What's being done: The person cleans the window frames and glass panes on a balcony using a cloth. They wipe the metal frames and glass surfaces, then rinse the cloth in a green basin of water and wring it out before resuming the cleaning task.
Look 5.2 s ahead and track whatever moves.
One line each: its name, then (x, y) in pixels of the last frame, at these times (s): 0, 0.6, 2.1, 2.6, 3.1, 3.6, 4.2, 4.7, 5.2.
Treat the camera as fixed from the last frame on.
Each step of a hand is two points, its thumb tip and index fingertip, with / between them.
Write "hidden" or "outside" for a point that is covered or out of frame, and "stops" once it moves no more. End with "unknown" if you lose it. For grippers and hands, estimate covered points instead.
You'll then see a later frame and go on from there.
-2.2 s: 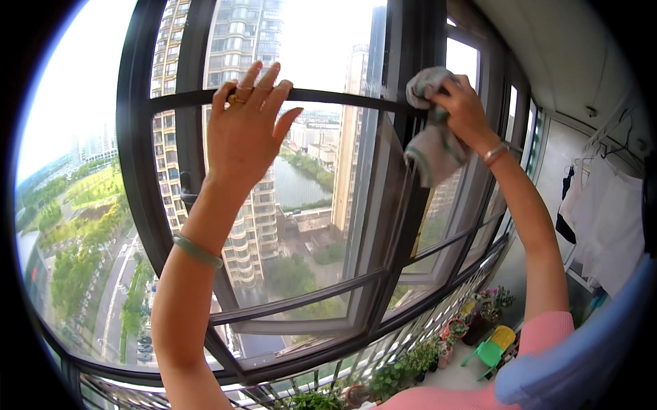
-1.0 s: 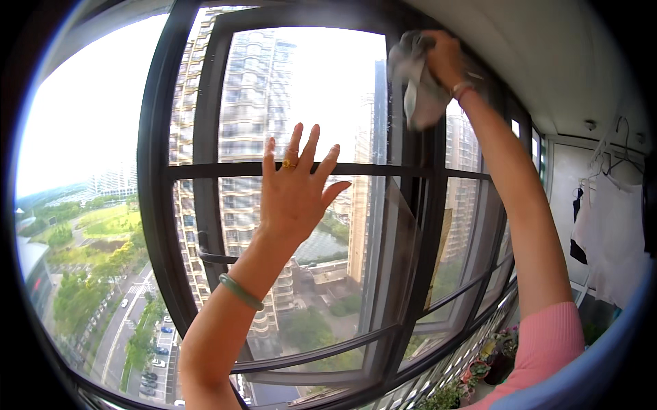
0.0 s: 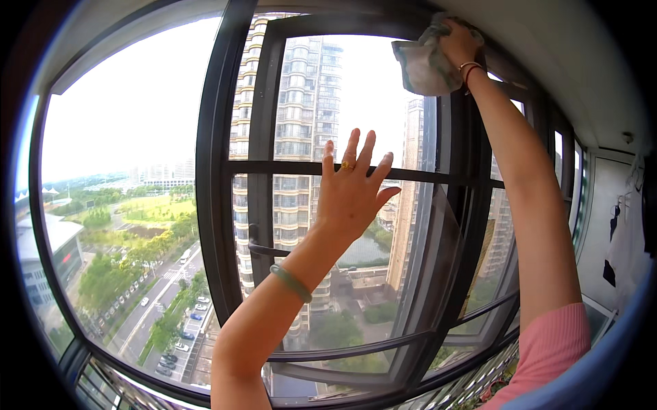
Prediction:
grey cloth with green stripes: (426, 64) (452, 57) (305, 131) (463, 170) (484, 161) (483, 205) (495, 259) (456, 299) (447, 300)
left hand: (394, 189)/(386, 157) (394, 189)/(385, 158) (295, 190)/(271, 142) (339, 184)/(314, 141) (384, 195)/(372, 158) (378, 190)/(369, 155) (391, 196)/(405, 173) (432, 203)/(432, 197) (424, 198)/(425, 198)
right hand: (434, 34)/(431, 21) (443, 39)/(445, 36) (321, 144)/(297, 136) (465, 142)/(448, 131) (485, 149)/(471, 141) (474, 161)/(468, 155) (490, 210)/(483, 197) (447, 264)/(447, 225) (443, 258)/(445, 218)

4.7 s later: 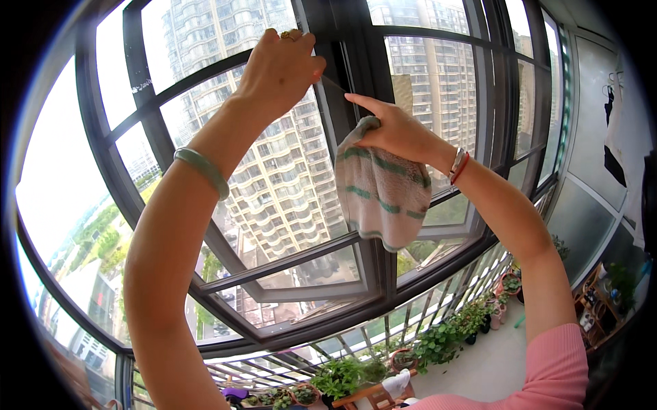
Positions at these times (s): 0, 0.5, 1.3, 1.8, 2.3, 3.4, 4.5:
grey cloth with green stripes: (382, 187) (369, 189) (372, 178) (370, 180) (378, 203) (375, 170) (381, 176)
left hand: (310, 75)/(309, 69) (300, 74)/(307, 73) (317, 46)/(322, 29) (302, 68)/(297, 53) (326, 71)/(290, 73) (315, 44)/(310, 43) (316, 49)/(309, 36)
right hand: (352, 142)/(345, 95) (338, 136)/(342, 88) (344, 128)/(339, 77) (340, 128)/(345, 77) (347, 157)/(353, 105) (349, 117)/(347, 68) (359, 123)/(355, 88)

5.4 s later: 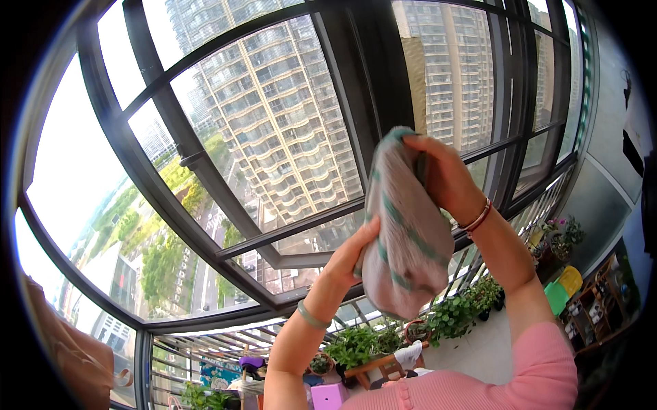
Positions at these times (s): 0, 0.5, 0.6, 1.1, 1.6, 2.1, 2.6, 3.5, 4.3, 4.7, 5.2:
grey cloth with green stripes: (403, 225) (386, 206) (384, 209) (308, 274) (210, 204) (205, 195) (230, 179) (214, 203) (348, 273) (384, 211) (376, 194)
left hand: (375, 216)/(392, 209) (375, 180)/(400, 165) (370, 189)/(395, 173) (270, 256)/(291, 225) (181, 197)/(188, 176) (170, 190)/(183, 171) (195, 174)/(198, 153) (182, 207)/(183, 188) (339, 275)/(332, 261) (367, 213)/(358, 194) (367, 199)/(356, 179)
right hand: (409, 137)/(393, 143) (372, 146)/(361, 100) (369, 152)/(356, 117) (296, 270)/(272, 227) (168, 154)/(156, 138) (164, 143)/(160, 130) (197, 117)/(194, 100) (178, 158)/(168, 151) (329, 236)/(313, 227) (377, 153)/(363, 124) (358, 140)/(345, 120)

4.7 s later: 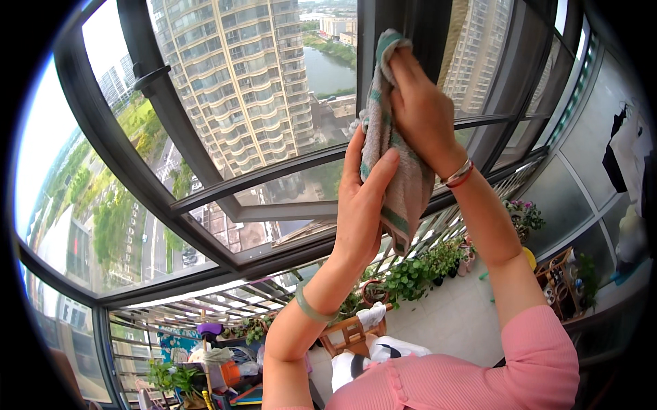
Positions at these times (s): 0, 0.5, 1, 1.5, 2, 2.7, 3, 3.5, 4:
grey cloth with green stripes: (398, 159) (393, 137) (417, 127) (409, 152) (406, 167) (397, 229) (374, 190) (336, 213) (328, 216)
left hand: (389, 158)/(363, 135) (391, 140)/(365, 116) (414, 131)/(381, 105) (408, 156)/(377, 130) (406, 162)/(378, 136) (379, 232)/(372, 218) (359, 187)/(351, 173) (328, 217)/(323, 201) (318, 225)/(308, 209)
right hand: (395, 91)/(387, 55) (378, 70)/(367, 45) (407, 54)/(398, 19) (401, 85)/(394, 54) (396, 100)/(388, 78) (401, 196)/(397, 177) (377, 154)/(376, 136) (335, 170)/(327, 155) (323, 173)/(314, 157)

